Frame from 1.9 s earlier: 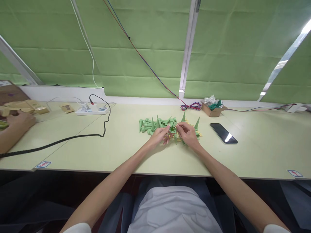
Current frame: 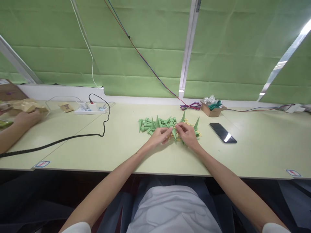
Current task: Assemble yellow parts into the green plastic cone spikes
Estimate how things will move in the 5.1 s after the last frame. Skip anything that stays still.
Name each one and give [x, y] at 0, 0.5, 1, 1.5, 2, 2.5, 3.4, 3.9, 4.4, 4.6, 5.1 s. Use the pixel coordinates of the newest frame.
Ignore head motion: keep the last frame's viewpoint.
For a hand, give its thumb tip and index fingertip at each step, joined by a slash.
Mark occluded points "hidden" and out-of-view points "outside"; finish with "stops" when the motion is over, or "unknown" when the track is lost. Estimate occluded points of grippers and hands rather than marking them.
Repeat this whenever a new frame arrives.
green plastic cone: [174, 133] [173, 128] [173, 125] [171, 127] [173, 131] [172, 125] [174, 128] [174, 132] [173, 129] [172, 127] [173, 125]
left hand: [173, 128]/[170, 138] [175, 133]/[171, 127] [174, 130]/[170, 136] [168, 123]/[174, 135] [171, 127]/[173, 133] [175, 133]/[174, 129] [172, 127]/[170, 129] [173, 127]/[173, 137] [176, 134]/[172, 129] [175, 133]/[172, 129] [174, 129]/[173, 133]

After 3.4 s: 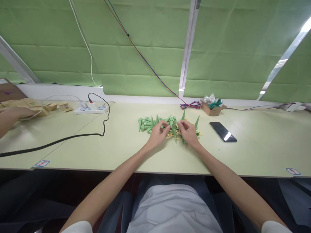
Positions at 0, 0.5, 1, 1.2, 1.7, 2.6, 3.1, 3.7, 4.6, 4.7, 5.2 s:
left hand: [171, 126]/[170, 128] [173, 126]/[173, 136] [175, 133]/[171, 128] [174, 132]/[171, 128] [173, 128]/[173, 132] [170, 123]/[168, 136] [173, 129]/[172, 129] [173, 132]/[173, 126] [173, 126]/[173, 137] [174, 127]/[173, 137] [176, 133]/[171, 133]

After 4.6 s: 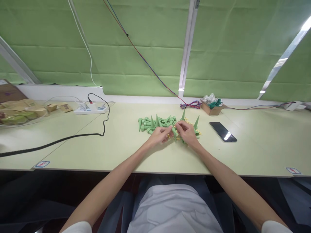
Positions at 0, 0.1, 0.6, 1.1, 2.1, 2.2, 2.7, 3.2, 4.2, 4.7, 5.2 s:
green plastic cone: [174, 131] [175, 131] [172, 127] [173, 129] [171, 129] [171, 129] [171, 124] [172, 126] [174, 131] [173, 129] [172, 126]
left hand: [173, 126]/[173, 137] [173, 126]/[173, 136] [175, 133]/[171, 133] [172, 132]/[174, 127] [170, 123]/[171, 132] [171, 125]/[173, 132] [174, 131]/[171, 134] [174, 133]/[172, 129] [172, 126]/[173, 136] [177, 134]/[170, 133] [173, 133]/[170, 129]

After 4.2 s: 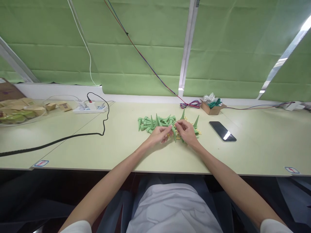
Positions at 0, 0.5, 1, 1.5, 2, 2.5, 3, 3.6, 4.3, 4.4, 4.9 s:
green plastic cone: [174, 131] [173, 129] [171, 126] [170, 128] [171, 128] [171, 129] [170, 123] [171, 125] [173, 129] [172, 128] [172, 132]
left hand: [172, 126]/[172, 135] [176, 134]/[170, 133] [173, 133]/[169, 129] [168, 132]/[168, 129] [171, 126]/[169, 132] [171, 125]/[171, 130] [173, 129]/[170, 132] [172, 131]/[172, 127] [169, 128]/[168, 127] [169, 127]/[168, 131] [172, 127]/[169, 135]

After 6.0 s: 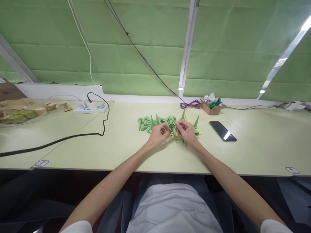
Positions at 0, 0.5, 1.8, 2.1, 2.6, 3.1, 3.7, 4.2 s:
left hand: [173, 130]/[169, 132] [170, 123]/[172, 133] [174, 129]/[171, 132] [174, 131]/[171, 131] [173, 132]/[172, 128] [172, 131]/[174, 127] [172, 131]/[173, 127] [172, 132]/[171, 130]
right hand: [175, 123]/[176, 128] [175, 124]/[176, 127] [174, 125]/[176, 128] [175, 125]/[176, 128] [175, 125]/[177, 129] [174, 124]/[177, 130] [174, 123]/[176, 132] [173, 125]/[180, 133]

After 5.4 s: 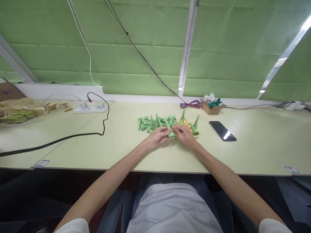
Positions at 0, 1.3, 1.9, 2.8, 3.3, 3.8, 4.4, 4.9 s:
left hand: [172, 129]/[169, 134] [174, 131]/[172, 136] [171, 125]/[171, 131] [171, 126]/[170, 136] [172, 126]/[170, 135] [172, 126]/[169, 135] [172, 127]/[170, 131] [167, 128]/[164, 129]
right hand: [173, 127]/[179, 134] [174, 128]/[181, 135] [171, 129]/[178, 135] [169, 133]/[176, 137] [167, 133]/[176, 137] [166, 134]/[176, 137] [168, 131]/[177, 136] [173, 131]/[172, 132]

